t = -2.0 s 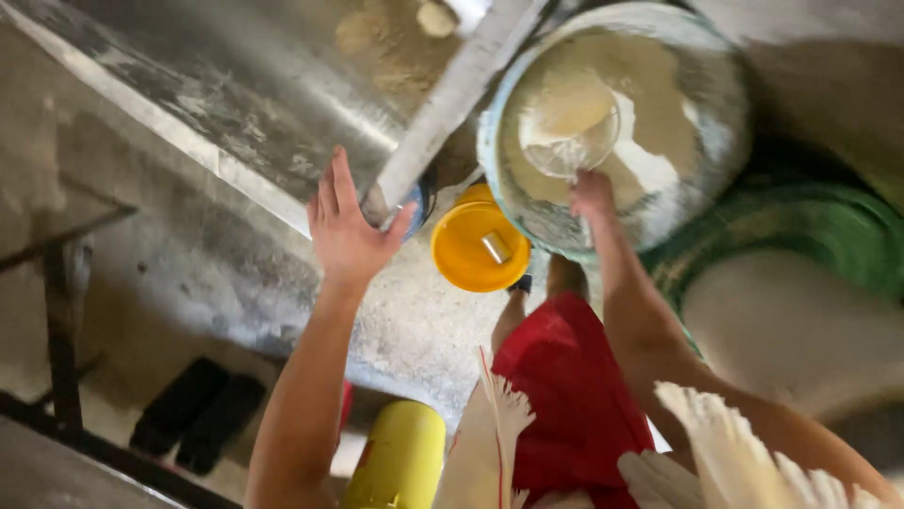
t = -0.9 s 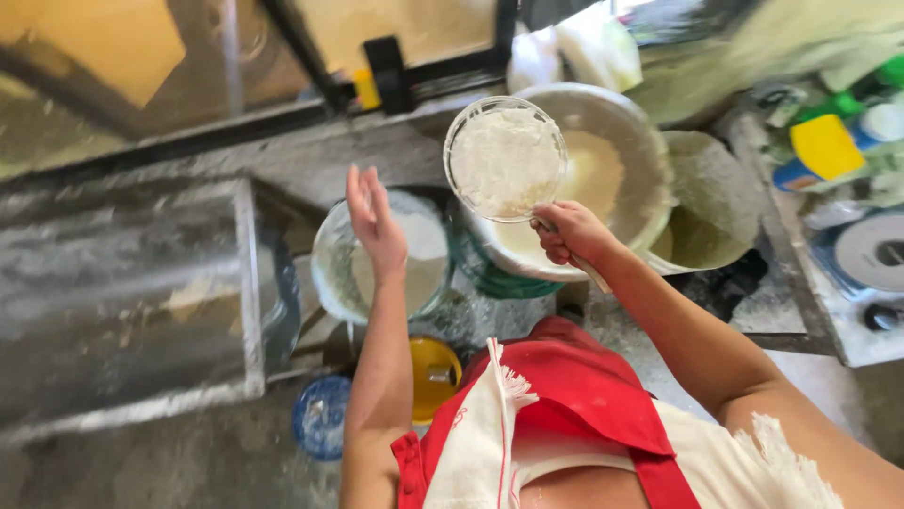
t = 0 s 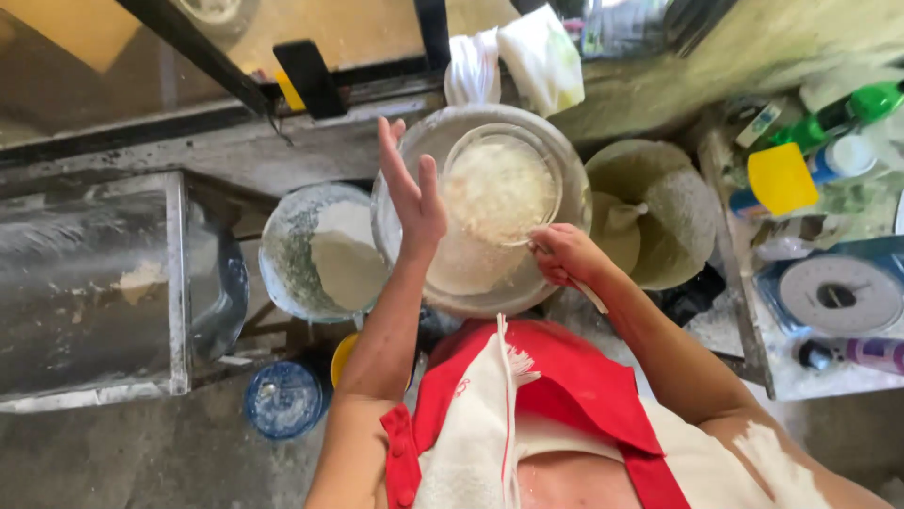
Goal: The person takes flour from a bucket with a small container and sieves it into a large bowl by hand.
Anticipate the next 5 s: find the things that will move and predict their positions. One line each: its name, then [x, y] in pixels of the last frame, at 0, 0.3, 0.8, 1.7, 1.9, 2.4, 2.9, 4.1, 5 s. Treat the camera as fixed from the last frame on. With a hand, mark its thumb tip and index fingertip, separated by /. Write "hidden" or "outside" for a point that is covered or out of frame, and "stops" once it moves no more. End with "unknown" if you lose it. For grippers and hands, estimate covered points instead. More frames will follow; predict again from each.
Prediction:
round wire sieve with handle: [501, 188] [501, 198] [499, 196] [478, 200] [480, 194] [479, 197] [478, 195] [488, 180] [504, 169]
left hand: [429, 163]/[384, 127] [420, 161]/[382, 118] [435, 161]/[399, 110] [426, 166]/[384, 119] [424, 166]/[381, 118] [427, 178]/[386, 129] [420, 180]/[389, 139] stops
right hand: [528, 238]/[533, 257] [519, 247]/[524, 267] [516, 248]/[533, 273] [510, 244]/[520, 265] [507, 244]/[516, 264] [509, 245]/[522, 267] [510, 241]/[524, 264] [514, 232]/[523, 254] [525, 227]/[525, 243]

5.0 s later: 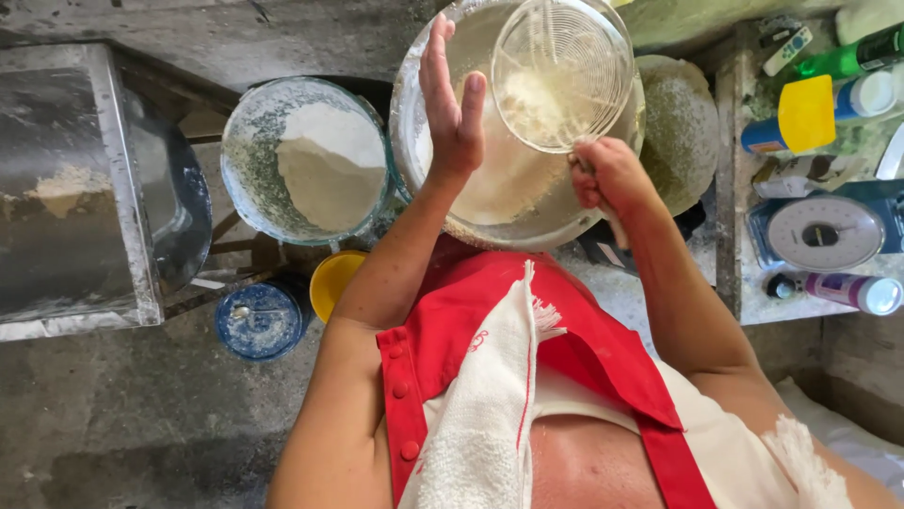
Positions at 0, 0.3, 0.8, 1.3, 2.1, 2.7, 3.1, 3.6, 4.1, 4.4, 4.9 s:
round wire sieve with handle: [562, 78] [548, 87] [531, 94] [536, 97] [546, 99] [481, 145] [314, 153] [309, 167] [327, 169] [304, 158] [330, 180]
left hand: [480, 81]/[441, 23] [484, 80]/[444, 21] [482, 82]/[443, 23] [489, 89]/[446, 38] [485, 123]/[435, 82] [310, 206]/[265, 176] [185, 269]/[144, 267] [162, 271]/[95, 277] [170, 270]/[102, 277] stops
right hand: [577, 151]/[575, 170] [572, 150]/[574, 172] [570, 148]/[569, 169] [577, 148]/[576, 170] [576, 163]/[575, 185] [509, 205]/[509, 224] [363, 198]/[382, 220] [334, 187]/[338, 196] [330, 195]/[332, 198] [311, 196]/[313, 201] [351, 209]/[355, 211]

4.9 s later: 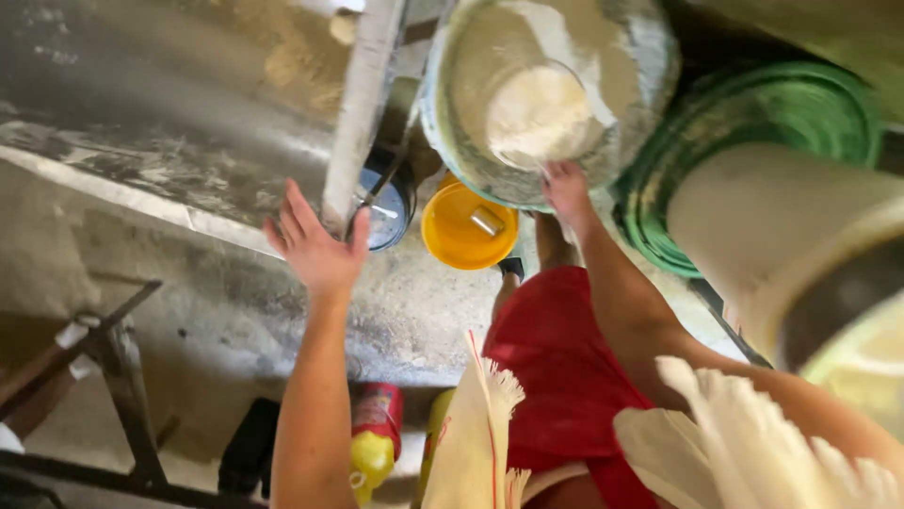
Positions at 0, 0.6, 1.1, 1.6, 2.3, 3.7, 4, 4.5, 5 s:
round wire sieve with handle: [541, 116] [612, 195] outside outside outside outside outside outside outside
left hand: [368, 212]/[290, 184] [406, 287]/[332, 270] [577, 356]/[556, 311] outside outside outside outside outside outside
right hand: [546, 168]/[547, 171] [617, 254]/[607, 277] outside outside outside outside outside outside outside

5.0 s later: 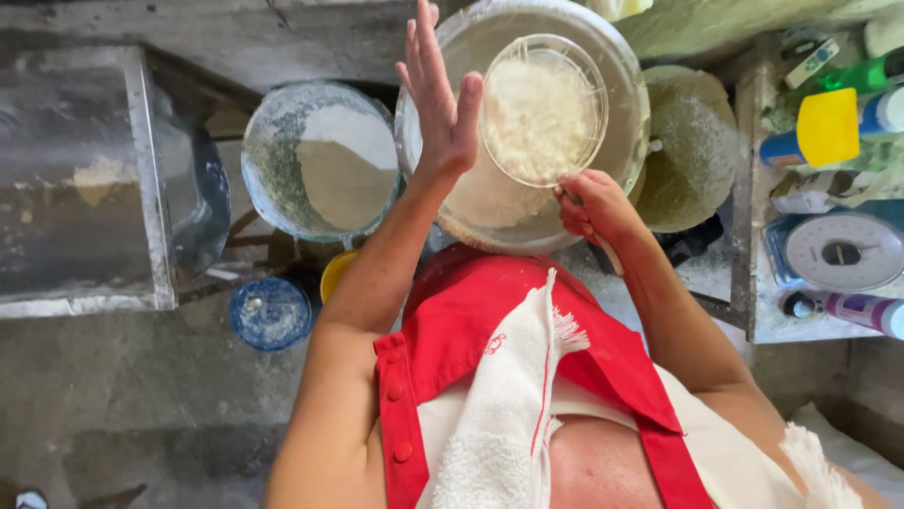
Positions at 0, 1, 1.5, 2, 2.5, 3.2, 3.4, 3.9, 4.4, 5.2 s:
round wire sieve with handle: [544, 113] [543, 112] [545, 116] [564, 108] [567, 88] [572, 83] [565, 94] [572, 87] [569, 73] [574, 93]
left hand: [473, 79]/[420, 17] [474, 79]/[436, 34] [477, 84]/[439, 29] [484, 85]/[442, 28] [483, 82]/[441, 25] [482, 77]/[440, 20] [484, 77]/[442, 19] [487, 84]/[445, 27] [489, 94]/[437, 46] [474, 88]/[433, 33]
right hand: [562, 178]/[562, 200] [573, 172]/[580, 195] [582, 171]/[581, 190] [585, 171]/[583, 191] [586, 160]/[582, 179] [588, 156]/[585, 176] [585, 161]/[581, 181] [589, 157]/[585, 178] [586, 145]/[583, 169] [586, 168]/[582, 188]

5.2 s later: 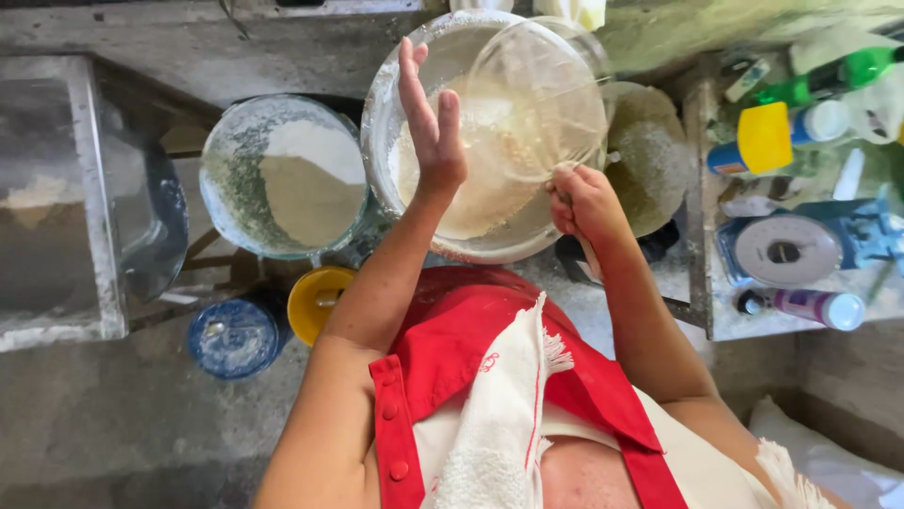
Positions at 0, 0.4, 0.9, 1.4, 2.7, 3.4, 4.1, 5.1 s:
round wire sieve with handle: [540, 102] [450, 118] [265, 180] [333, 187] [212, 152] [482, 117] [523, 132] [504, 140]
left hand: [446, 95]/[403, 42] [346, 109]/[299, 58] [155, 266]/[67, 258] [148, 262]/[61, 259] [133, 249]/[51, 256] [451, 88]/[365, 6] [506, 102]/[430, 27] [458, 83]/outside
right hand: [554, 172]/[551, 191] [475, 190]/[475, 214] [306, 205]/[310, 219] [338, 209]/[347, 207] [266, 188]/[284, 204] [516, 189]/[544, 223] [559, 195]/[590, 224] [520, 210]/[538, 249]

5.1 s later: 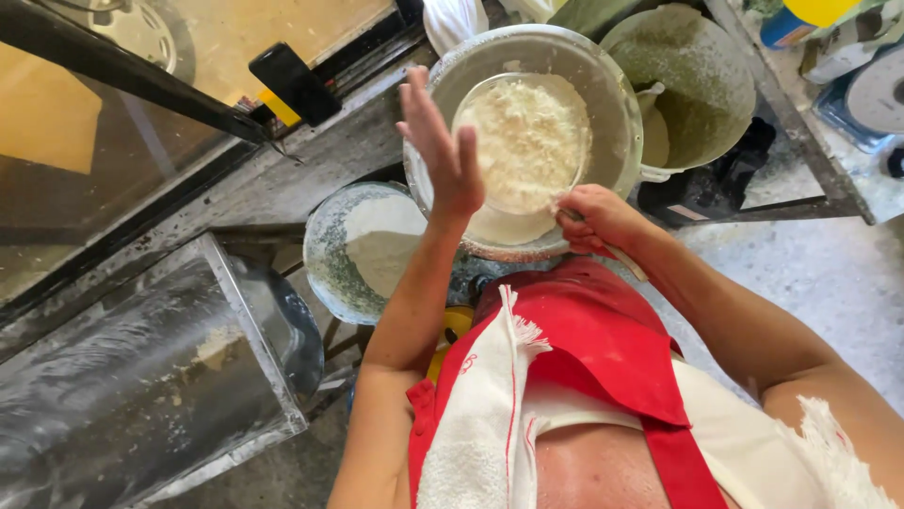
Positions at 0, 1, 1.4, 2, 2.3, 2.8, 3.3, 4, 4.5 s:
round wire sieve with handle: [520, 146] [527, 139] [524, 131] [527, 133] [527, 134] [529, 140] [528, 133] [527, 127] [533, 117]
left hand: [458, 131]/[407, 75] [457, 111]/[406, 49] [444, 103]/[394, 48] [449, 104]/[385, 58] [453, 109]/[388, 66] [454, 112]/[387, 70] [463, 111]/[395, 66] [471, 114]/[406, 68] [468, 114]/[408, 70]
right hand: [561, 194]/[592, 221] [571, 190]/[599, 212] [571, 177]/[608, 201] [570, 178]/[606, 198] [573, 178]/[606, 198] [575, 183]/[605, 201] [576, 179]/[599, 195] [578, 171]/[590, 190] [578, 170]/[590, 190]

